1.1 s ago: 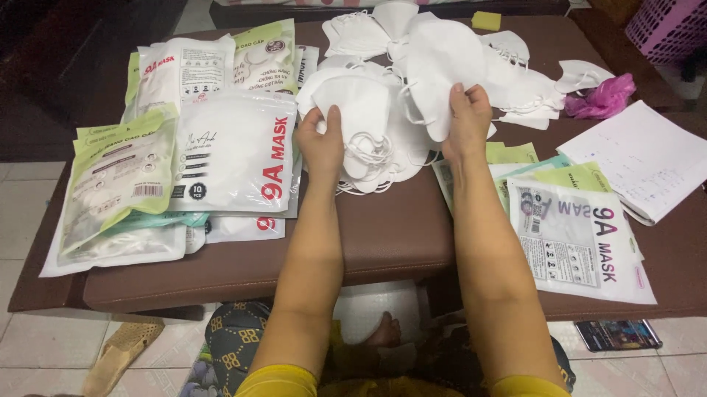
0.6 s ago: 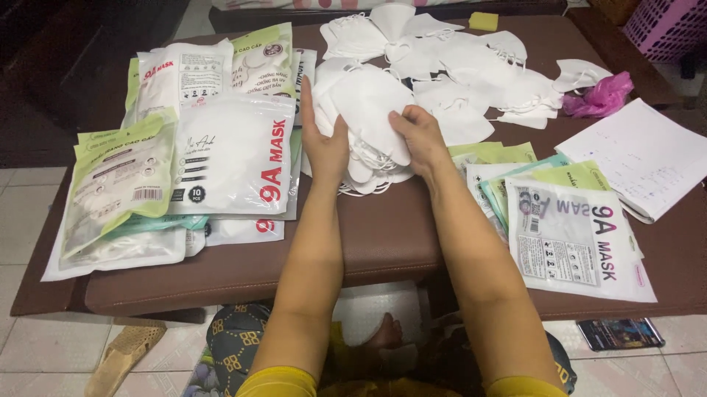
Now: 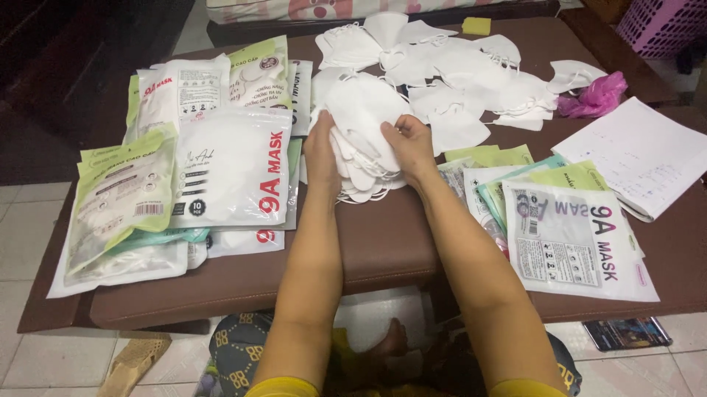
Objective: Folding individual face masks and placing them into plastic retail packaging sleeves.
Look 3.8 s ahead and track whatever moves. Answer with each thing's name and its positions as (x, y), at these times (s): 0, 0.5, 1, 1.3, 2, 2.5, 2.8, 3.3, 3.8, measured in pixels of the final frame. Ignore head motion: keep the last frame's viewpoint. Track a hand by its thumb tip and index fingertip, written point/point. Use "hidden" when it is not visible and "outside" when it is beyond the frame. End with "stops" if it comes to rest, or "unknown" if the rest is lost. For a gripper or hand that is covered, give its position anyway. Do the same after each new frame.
stack of white face masks: (360, 128) (356, 118) (358, 110) (357, 108) (352, 104) (348, 102) (343, 99) stops
left hand: (330, 106)/(339, 107) (329, 117)/(332, 105) (331, 113)/(334, 103) (334, 109)/(338, 103) (359, 118)/(363, 125) (316, 98)/(322, 100) (309, 93)/(319, 91) (300, 98)/(307, 91) (312, 92)/(316, 90)
right hand: (384, 125)/(390, 130) (407, 136)/(423, 120) (411, 145)/(427, 121) (416, 139)/(429, 123) (366, 137)/(364, 126) (401, 137)/(401, 122) (381, 153)/(385, 141) (396, 126)/(408, 99) (356, 159)/(359, 133)

